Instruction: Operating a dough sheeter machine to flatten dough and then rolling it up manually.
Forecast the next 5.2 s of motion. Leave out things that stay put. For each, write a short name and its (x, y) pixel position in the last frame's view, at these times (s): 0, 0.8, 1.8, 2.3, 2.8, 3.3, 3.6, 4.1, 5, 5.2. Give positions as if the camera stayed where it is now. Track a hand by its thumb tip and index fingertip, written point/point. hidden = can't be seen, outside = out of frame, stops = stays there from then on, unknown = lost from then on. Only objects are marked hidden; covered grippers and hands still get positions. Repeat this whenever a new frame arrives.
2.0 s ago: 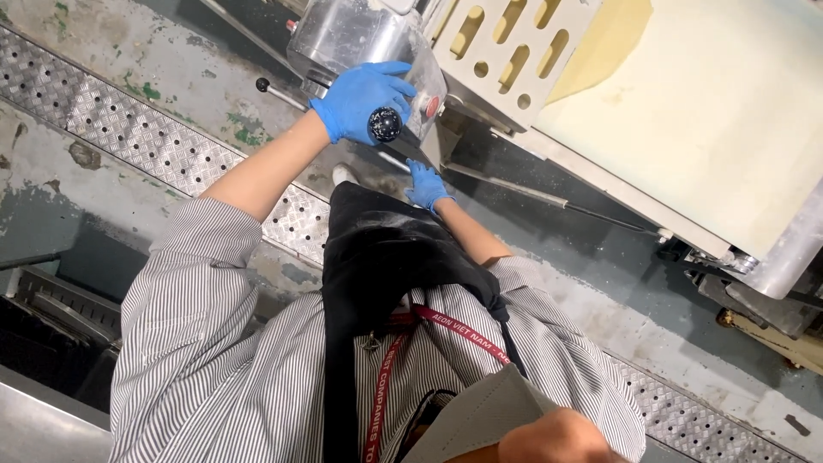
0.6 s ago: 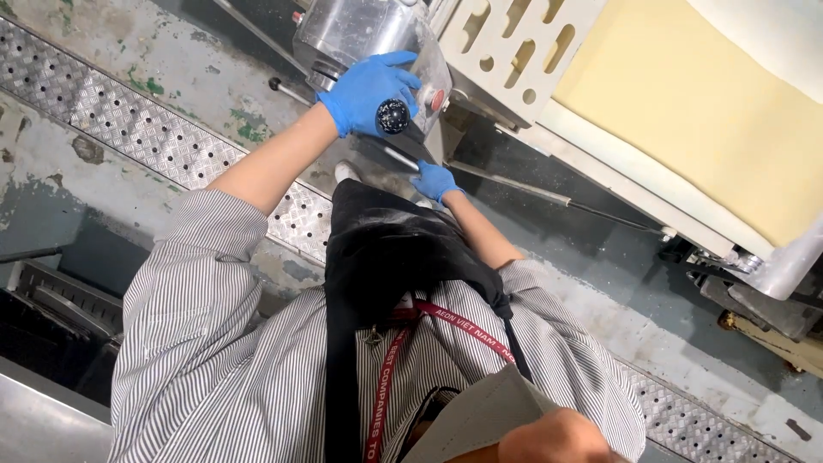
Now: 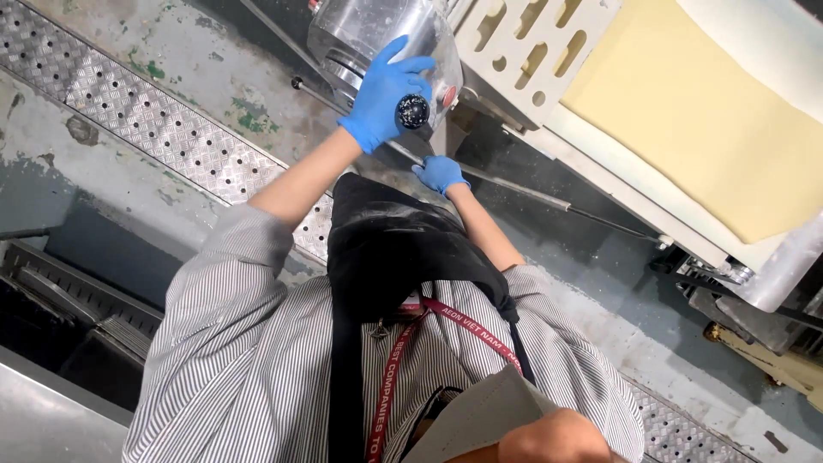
metal control bar with black ball ends: (366, 129) (369, 133) (370, 124) (371, 125) (368, 125) (365, 123) (358, 121) (349, 119) (348, 115) (344, 113)
left hand: (423, 103)/(425, 103) (410, 109)/(407, 54) (414, 103)/(417, 95) (410, 106)/(416, 94) (409, 104)/(418, 94) (411, 103)/(416, 95) (414, 108)/(413, 103) (412, 115)/(412, 105) (422, 104)/(427, 89) (395, 120)/(387, 79)
right hand: (412, 167)/(426, 168) (413, 169)/(427, 168) (416, 168)/(425, 150) (416, 169)/(425, 149) (415, 169)/(424, 149) (414, 169)/(422, 149) (414, 179)/(424, 152) (410, 183)/(423, 148) (417, 176)/(427, 159) (419, 175)/(429, 156)

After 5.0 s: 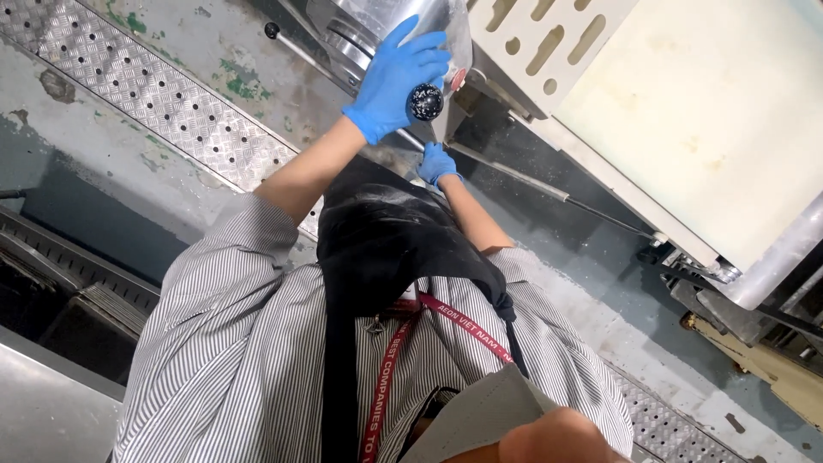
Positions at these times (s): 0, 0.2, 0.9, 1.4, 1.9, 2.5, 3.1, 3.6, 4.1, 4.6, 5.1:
left hand: (433, 95)/(440, 80) (402, 108)/(400, 65) (430, 96)/(445, 74) (430, 93)/(434, 84) (428, 89)/(431, 84) (424, 90)/(426, 84) stops
right hand: (416, 164)/(428, 147) (418, 163)/(430, 143) (415, 166)/(428, 143) (411, 167)/(423, 132) (410, 165)/(422, 131) (409, 164)/(421, 127) (413, 149)/(426, 144) (412, 147)/(424, 136) stops

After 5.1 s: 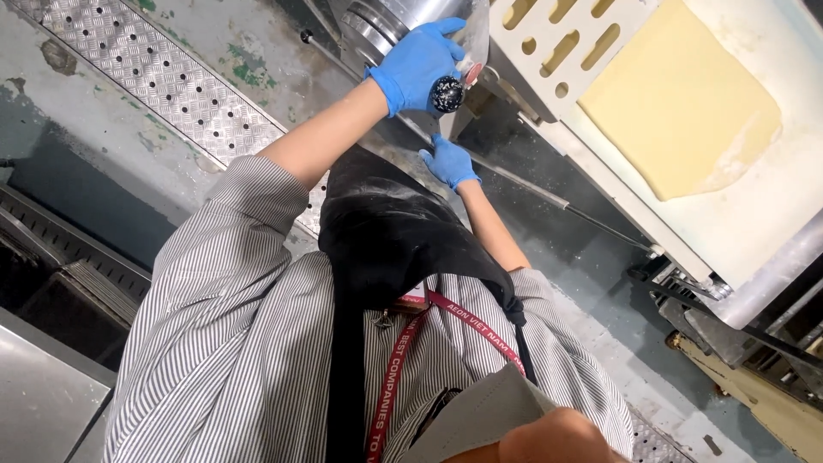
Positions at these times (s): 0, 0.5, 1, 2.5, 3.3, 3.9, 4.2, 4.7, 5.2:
metal control bar with black ball ends: (374, 99) (373, 98) (373, 99) (374, 102) (361, 94) (344, 113) stops
lever with flour-speckled black knob: (446, 94) (445, 94) (442, 96) (438, 105) (440, 134) (233, 111) stops
left hand: (445, 93)/(447, 83) (447, 87)/(447, 82) (445, 89)/(447, 83) (450, 91)/(440, 90) (444, 116)/(433, 106) (427, 156)/(437, 142) (415, 169)/(452, 152) (407, 183)/(443, 167) (348, 114)/(352, 98)
right hand: (421, 152)/(435, 138) (420, 152)/(434, 138) (420, 153)/(434, 138) (420, 157)/(432, 141) (425, 166)/(433, 149) (502, 75)/(508, 72) outside (473, 12)/(478, 3) (607, 67)/(611, 49)

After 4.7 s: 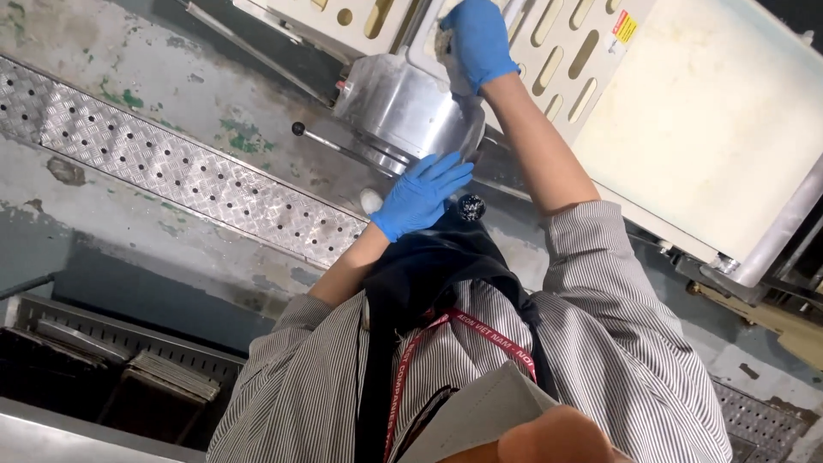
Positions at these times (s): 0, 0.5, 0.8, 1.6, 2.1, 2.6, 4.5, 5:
metal control bar with black ball ends: (366, 162) (366, 162) (266, 157) (294, 175) (294, 175) (294, 175) (317, 185) (316, 178)
left hand: (439, 201)/(468, 175) (367, 158)/(368, 143) (288, 158)/(247, 167) (370, 163)/(364, 140) (347, 250)/(345, 243) (361, 233)/(360, 234) (372, 198)/(378, 202) (364, 196)/(371, 201)
right hand: (448, 30)/(451, 21) (588, 36)/(585, 18) (651, 159)/(655, 147) (669, 136)/(674, 126) (644, 177)/(676, 169) (475, 145)/(496, 106) unknown

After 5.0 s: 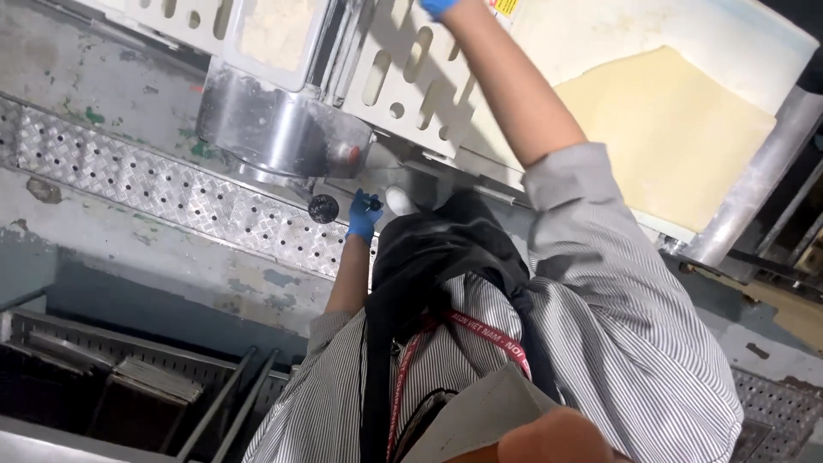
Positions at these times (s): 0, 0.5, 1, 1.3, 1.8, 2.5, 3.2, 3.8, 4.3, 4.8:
pale yellow dough sheet: (656, 135) (656, 135) (656, 135) (656, 135) (656, 135) (500, 107) (512, 115) (514, 97) (543, 95) (558, 86)
metal control bar with black ball ends: (302, 188) (298, 205) (231, 178) (231, 178) (231, 178) (231, 178) (231, 178) (231, 178) (231, 178) (214, 159)
left hand: (359, 188)/(367, 191) (352, 200)/(360, 204) (352, 214)/(356, 213) (394, 168)/(390, 160) (381, 114)/(359, 98) (407, 116)/(395, 101) (463, 146)/(443, 119) (490, 144)/(481, 120) (302, 164)/(299, 166) (276, 158)/(284, 163)

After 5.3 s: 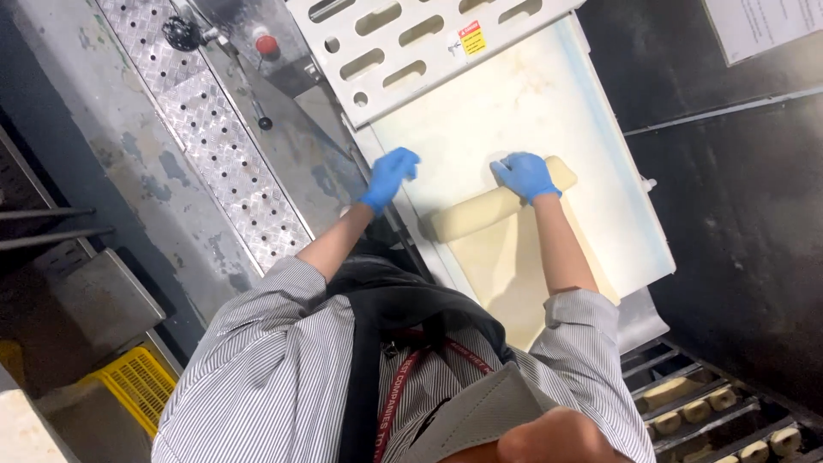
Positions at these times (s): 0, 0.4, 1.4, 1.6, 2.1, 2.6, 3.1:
pale yellow dough sheet: (502, 203) (481, 178) (490, 172) (492, 178) (501, 163) (493, 144) (493, 124)
metal control bar with black ball ends: (225, 49) (225, 49) (225, 49) (225, 49) (225, 49) (252, 72) (235, 45)
left hand: (409, 159)/(413, 157) (449, 187)/(454, 162) (455, 181)/(451, 154) (454, 190)/(458, 166) (451, 184)/(454, 164) (310, 138)/(286, 121) (429, 148)/(434, 121)
right hand: (493, 165)/(502, 174) (493, 137)/(501, 138) (484, 130)/(496, 137) (485, 131)/(500, 142) (481, 139)/(491, 143) (488, 155)/(500, 129) (532, 146)/(571, 133)

